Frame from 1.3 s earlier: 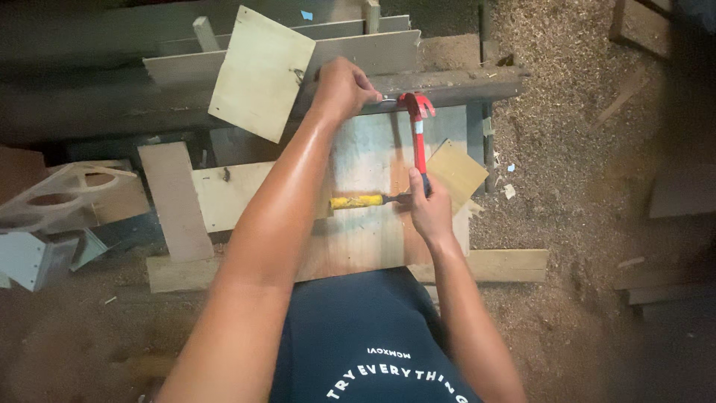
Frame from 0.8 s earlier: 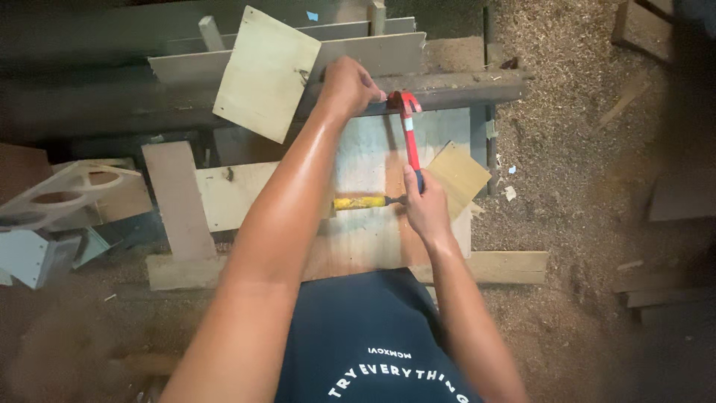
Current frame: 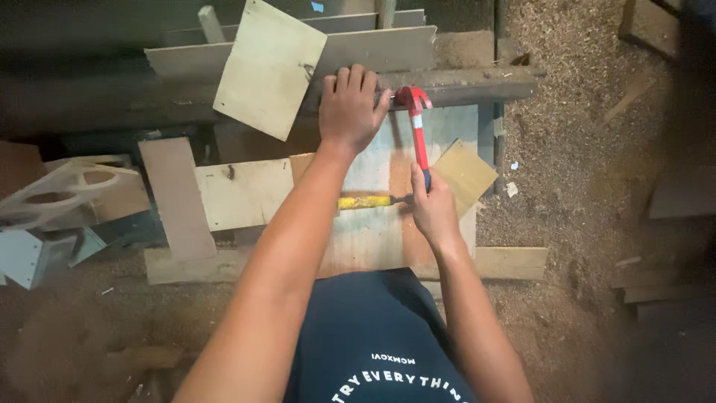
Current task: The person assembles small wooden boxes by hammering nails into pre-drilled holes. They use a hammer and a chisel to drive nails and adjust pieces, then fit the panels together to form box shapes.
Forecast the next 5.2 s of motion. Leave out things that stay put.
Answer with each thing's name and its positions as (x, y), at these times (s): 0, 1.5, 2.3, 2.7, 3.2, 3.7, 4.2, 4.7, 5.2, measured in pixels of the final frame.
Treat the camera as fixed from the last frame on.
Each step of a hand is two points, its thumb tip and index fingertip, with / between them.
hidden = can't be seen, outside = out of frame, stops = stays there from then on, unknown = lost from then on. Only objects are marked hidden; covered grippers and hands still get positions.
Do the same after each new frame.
left hand: (389, 92)/(372, 85) (387, 85)/(374, 77) stops

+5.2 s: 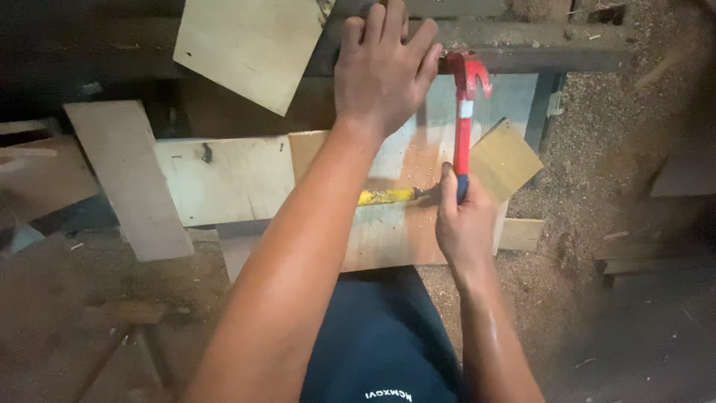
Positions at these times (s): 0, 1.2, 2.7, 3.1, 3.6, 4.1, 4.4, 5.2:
red claw hammer: (464, 121) (465, 120) (500, 161) (505, 159) (560, 150) (590, 58) (581, 59) (478, 96)
small metal nail: hidden (442, 57) (436, 48) (461, 35) (522, 95) (486, 120) (479, 124) (405, 46)
left hand: (437, 45)/(424, 32) (434, 48)/(420, 36) (426, 46)/(421, 42) (443, 37)/(441, 34) (498, 103)/(501, 96) (470, 129)/(471, 117) (465, 141)/(468, 125) (399, 55)/(398, 61)
right hand: (445, 171)/(439, 188) (446, 168)/(443, 186) (477, 195)/(472, 220) (478, 193)/(476, 219) (507, 191)/(496, 210) (503, 125)/(495, 125) (498, 121)/(491, 121) (470, 136)/(454, 161)

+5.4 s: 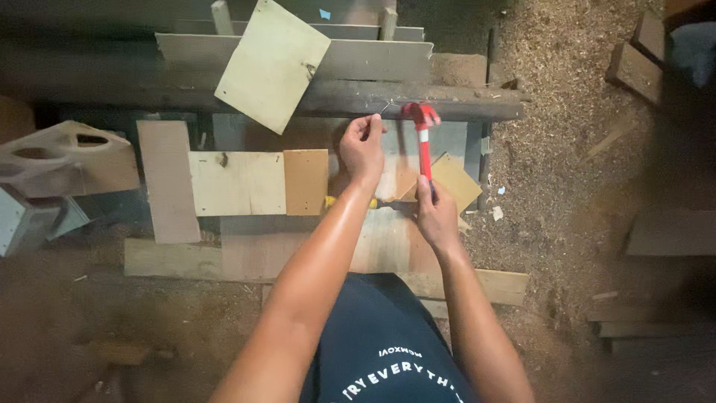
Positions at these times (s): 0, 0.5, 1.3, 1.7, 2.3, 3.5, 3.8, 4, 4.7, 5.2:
red claw hammer: (425, 149) (421, 144) (420, 137) (433, 140) (422, 140) (439, 163) (398, 175) (390, 179) (408, 200) (411, 205)
small metal nail: (384, 110) (388, 111) (389, 107) (391, 111) (391, 112) (338, 160) (269, 218) (275, 202) (313, 164) (314, 163)
left hand: (376, 117)/(378, 122) (381, 118)/(379, 120) (382, 119)/(381, 120) (382, 117)/(382, 119) (384, 115)/(383, 118) (330, 174)/(324, 168) (263, 216)/(257, 217) (268, 205)/(267, 203) (307, 164)/(306, 160) (308, 164)/(306, 158)
right hand: (422, 178)/(419, 200) (421, 175)/(420, 197) (419, 171)/(424, 189) (424, 170)/(427, 190) (422, 173)/(427, 194) (420, 199)/(417, 203) (399, 213)/(402, 210) (391, 215)/(396, 212) (390, 233)/(391, 234) (392, 238)/(393, 237)

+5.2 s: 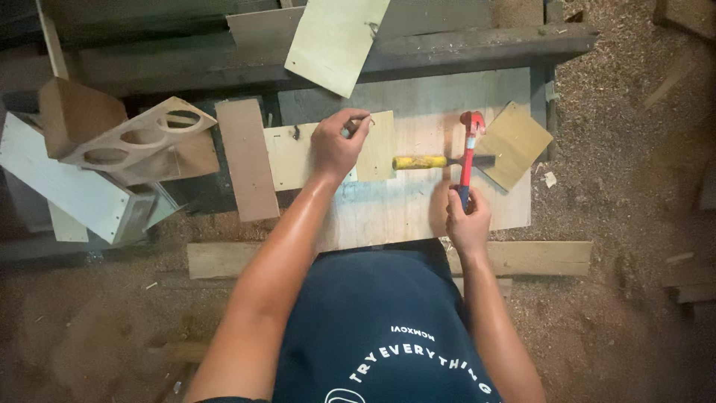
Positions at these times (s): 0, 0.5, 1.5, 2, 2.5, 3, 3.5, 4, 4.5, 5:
red claw hammer: (468, 157) (468, 158) (445, 153) (404, 149) (409, 150) (413, 158) (408, 149) (407, 154) (432, 159) (401, 149)
left hand: (367, 121)/(365, 116) (366, 121)/(364, 116) (371, 125)/(367, 109) (372, 124)/(362, 111) (372, 125)/(362, 109) (364, 131)/(342, 114) (365, 131)/(346, 115) stops
right hand: (451, 192)/(451, 192) (452, 192)/(451, 192) (436, 192)/(437, 193) (410, 180)/(409, 196) (413, 179)/(413, 196) (414, 185)/(412, 198) (412, 184)/(411, 200) (409, 190)/(402, 200) (423, 182)/(413, 196) (404, 188)/(405, 204)

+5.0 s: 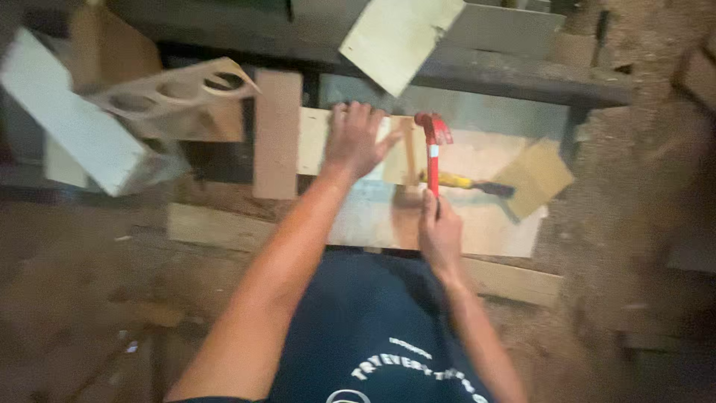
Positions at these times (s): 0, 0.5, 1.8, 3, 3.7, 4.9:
red claw hammer: (433, 161) (427, 172) (471, 169) (437, 132) (464, 131) (466, 140)
plywood panel assembly with rails: (339, 143) (343, 150) (342, 146) (350, 139) (380, 132) (351, 156)
left hand: (402, 140)/(384, 121) (397, 137)/(379, 125) (385, 182)/(376, 109) (306, 118)/(352, 115) (381, 140)/(368, 130) (376, 197)/(370, 166)
right hand: (430, 201)/(425, 216) (425, 201)/(425, 208) (463, 198)/(464, 206) (404, 197)/(420, 180) (422, 172)/(431, 169) (468, 168)/(479, 160)

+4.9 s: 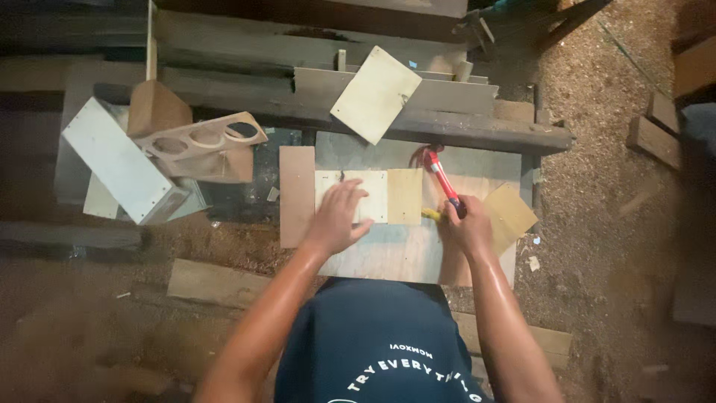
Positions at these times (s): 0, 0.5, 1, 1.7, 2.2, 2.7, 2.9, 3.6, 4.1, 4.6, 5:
red claw hammer: (443, 181) (440, 191) (435, 209) hidden hidden hidden (485, 205) (485, 205) (485, 205) (485, 205) hidden
wood block with long stick and three-hole panel: (163, 118) (163, 118) (171, 131) (352, 184) (452, 161) (446, 193) (436, 201) (422, 201) (412, 196) (400, 166) (405, 161)
left hand: (370, 222)/(365, 196) (227, 212)/(223, 204) (162, 113)/(163, 126) (360, 201)/(340, 169) (451, 186)/(448, 144) (449, 203)/(450, 167) (428, 214)/(441, 174) (424, 217)/(422, 165) (419, 218)/(424, 176) (394, 188)/(380, 163) (399, 180)/(386, 161)
right hand: (447, 204)/(456, 199) (444, 218)/(456, 202) (427, 219)/(438, 203) (346, 190)/(353, 130) (467, 141)/(473, 137) (441, 206)/(458, 164) (434, 216)/(453, 176) (421, 217)/(437, 175) (415, 221)/(438, 167) (477, 204)/(458, 188) (513, 205)/(461, 176)

